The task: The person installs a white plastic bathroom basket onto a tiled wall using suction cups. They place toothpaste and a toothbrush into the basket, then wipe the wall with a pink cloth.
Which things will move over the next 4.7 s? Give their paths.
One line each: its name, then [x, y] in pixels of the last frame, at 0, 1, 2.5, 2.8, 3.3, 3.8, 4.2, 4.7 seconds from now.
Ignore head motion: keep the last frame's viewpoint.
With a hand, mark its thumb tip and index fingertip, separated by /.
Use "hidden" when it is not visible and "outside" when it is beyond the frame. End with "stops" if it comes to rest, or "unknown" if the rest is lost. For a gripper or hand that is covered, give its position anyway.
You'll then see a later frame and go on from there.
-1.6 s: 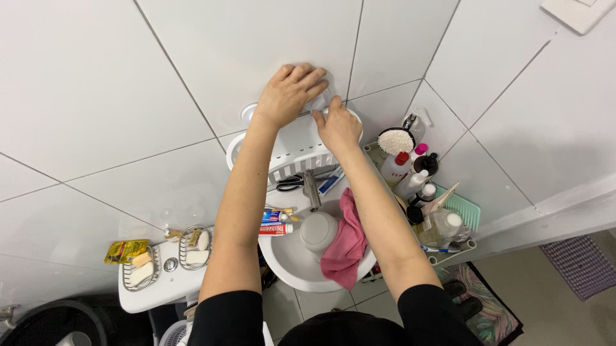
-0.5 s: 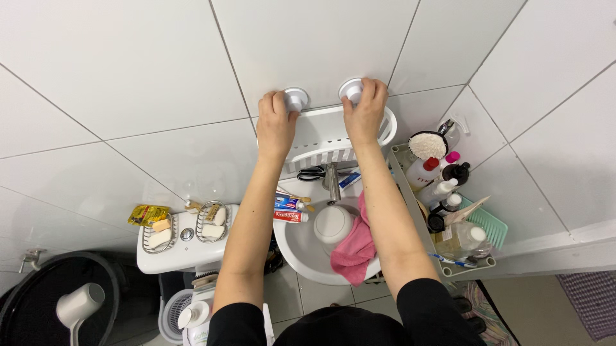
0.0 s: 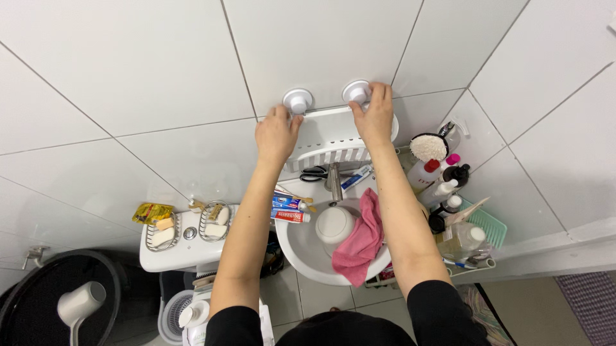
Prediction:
left hand: [300, 117]/[287, 117] [283, 102]/[289, 118] [287, 109]/[270, 118] [287, 106]/[272, 117] [290, 106]/[272, 115] [291, 108]/[273, 115] [294, 109]/[275, 109] [314, 112]/[325, 100]
right hand: [350, 104]/[369, 88] [334, 103]/[354, 103] [333, 104]/[353, 106] [332, 104]/[352, 103] [335, 104]/[356, 103] [336, 103]/[357, 104] [338, 105]/[358, 106] [346, 102]/[362, 106]

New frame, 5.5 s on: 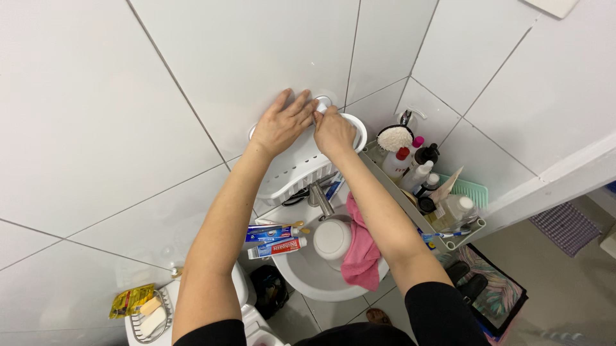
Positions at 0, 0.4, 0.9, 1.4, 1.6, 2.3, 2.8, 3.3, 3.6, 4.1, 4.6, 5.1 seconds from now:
left hand: [303, 123]/[313, 108] [304, 121]/[311, 110] [302, 120]/[309, 109] [304, 121]/[311, 112] [304, 121]/[314, 109] [299, 114]/[308, 94] [290, 119]/[303, 97] [265, 143]/[272, 137] [266, 143]/[273, 136] [264, 145]/[272, 137] [268, 146]/[276, 136] [267, 148]/[274, 144]

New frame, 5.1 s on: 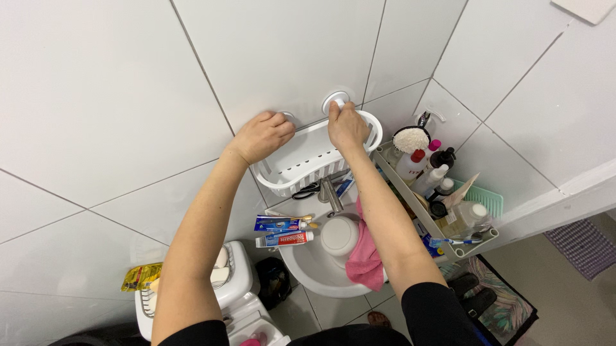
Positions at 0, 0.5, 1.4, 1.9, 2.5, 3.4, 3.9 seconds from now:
white plastic suction-cup basket: [314, 152] [312, 153] [282, 186] stops
bunch of blue and red toothpaste tubes: [281, 232] [281, 232] [281, 232] [281, 232] [237, 267] [229, 263] [213, 269]
bunch of yellow-headed toothbrushes: [294, 216] [294, 216] [294, 216] [294, 216] [294, 216] [240, 250] [219, 245]
left hand: [279, 138]/[286, 134] [278, 144]/[281, 143] [306, 318]/[296, 303] [296, 307]/[285, 292] [281, 279]/[275, 252] [267, 270]/[269, 260] [242, 266]/[225, 260]
right hand: [333, 103]/[342, 115] [328, 102]/[342, 109] [338, 291]/[339, 280] [320, 290]/[316, 283] [292, 261]/[283, 247] [293, 263]/[294, 258] [300, 234]/[294, 230]

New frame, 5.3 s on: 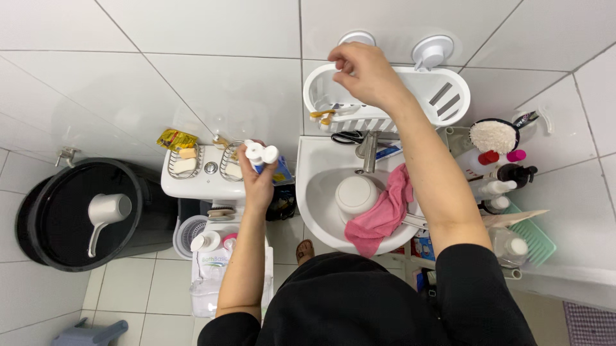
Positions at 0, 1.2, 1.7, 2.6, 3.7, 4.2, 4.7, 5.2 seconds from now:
bunch of blue and red toothpaste tubes: [265, 161] [341, 100] [305, 97] stops
white and blue toothpaste tube: [388, 151] [388, 151] [388, 151] [365, 162] [434, 114] [417, 110] stops
black-handled scissors: [348, 137] [348, 137] [348, 137] hidden [298, 143] [300, 141] [298, 146] [309, 151]
left hand: [275, 158]/[258, 146] [345, 106]/[337, 61] [256, 97]/[237, 58] [321, 141]/[320, 131] [287, 127]/[283, 123] [293, 129]/[283, 115] [289, 134]/[283, 122] [288, 136]/[284, 124]
right hand: [336, 77]/[332, 60] [368, 119]/[361, 108] [360, 95]/[357, 85] [386, 147]/[395, 145] [456, 86]/[487, 80] [455, 82]/[472, 79] [370, 151]/[372, 140] [370, 146]/[372, 136]

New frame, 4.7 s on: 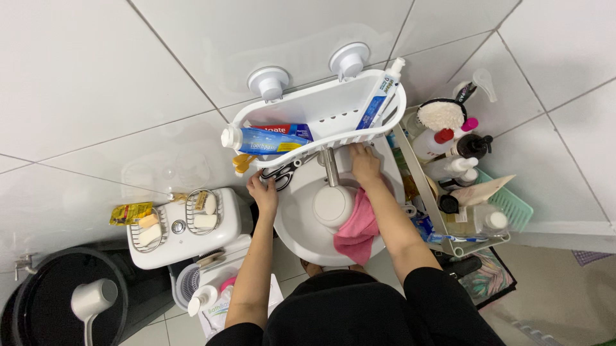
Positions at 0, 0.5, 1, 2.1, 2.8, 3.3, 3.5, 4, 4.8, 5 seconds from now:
black-handled scissors: [283, 175] [296, 173] stops
white and purple toothbrush: hidden hidden [408, 164] [414, 104] stops
pink cloth: [357, 229] [357, 229] [357, 229] [360, 213] [389, 267] [441, 304] [440, 296] outside outside [416, 344]
left hand: [272, 180]/[260, 171] [271, 182]/[261, 173] [274, 178]/[264, 168] [289, 214]/[281, 204] [380, 282]/[385, 265] [418, 316]/[443, 288] [447, 341]/[452, 298] outside/[466, 328] outside/[389, 328] [412, 343]/[398, 324]
right hand: [355, 158]/[352, 146] [353, 152]/[350, 142] [404, 159]/[396, 151] [364, 227]/[361, 197] [403, 279]/[392, 273] outside/[459, 314] [461, 298]/[445, 265] [446, 332]/[424, 300] [419, 337]/[397, 325] [413, 324]/[402, 320]

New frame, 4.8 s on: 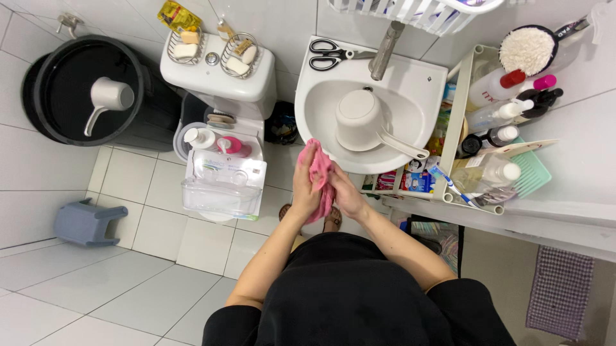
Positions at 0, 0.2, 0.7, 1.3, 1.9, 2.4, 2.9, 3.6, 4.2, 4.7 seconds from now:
pink cloth: [319, 179] [326, 183] [317, 179] [310, 157] [308, 165] [313, 170] [320, 173] [324, 176] [327, 177] [312, 176]
blue and white toothbrush: [453, 186] [453, 186] [453, 186] [453, 186] [453, 186] [420, 171] [464, 199] [454, 194] stops
left hand: [324, 170]/[314, 144] [325, 164]/[323, 148] [306, 155]/[312, 155] [300, 159]/[296, 136] [313, 168]/[309, 144] [315, 173]/[314, 149] [322, 175]/[321, 152] [325, 179]/[326, 155] [327, 180]/[326, 157] [314, 178]/[309, 156]
right hand: [332, 170]/[320, 157] [333, 167]/[327, 162] [317, 181]/[317, 164] [314, 168]/[318, 159] [315, 172]/[322, 160] [398, 167]/[412, 147] [478, 205]/[491, 204] [459, 190]/[482, 181] [342, 184]/[345, 174] [333, 183]/[334, 168]

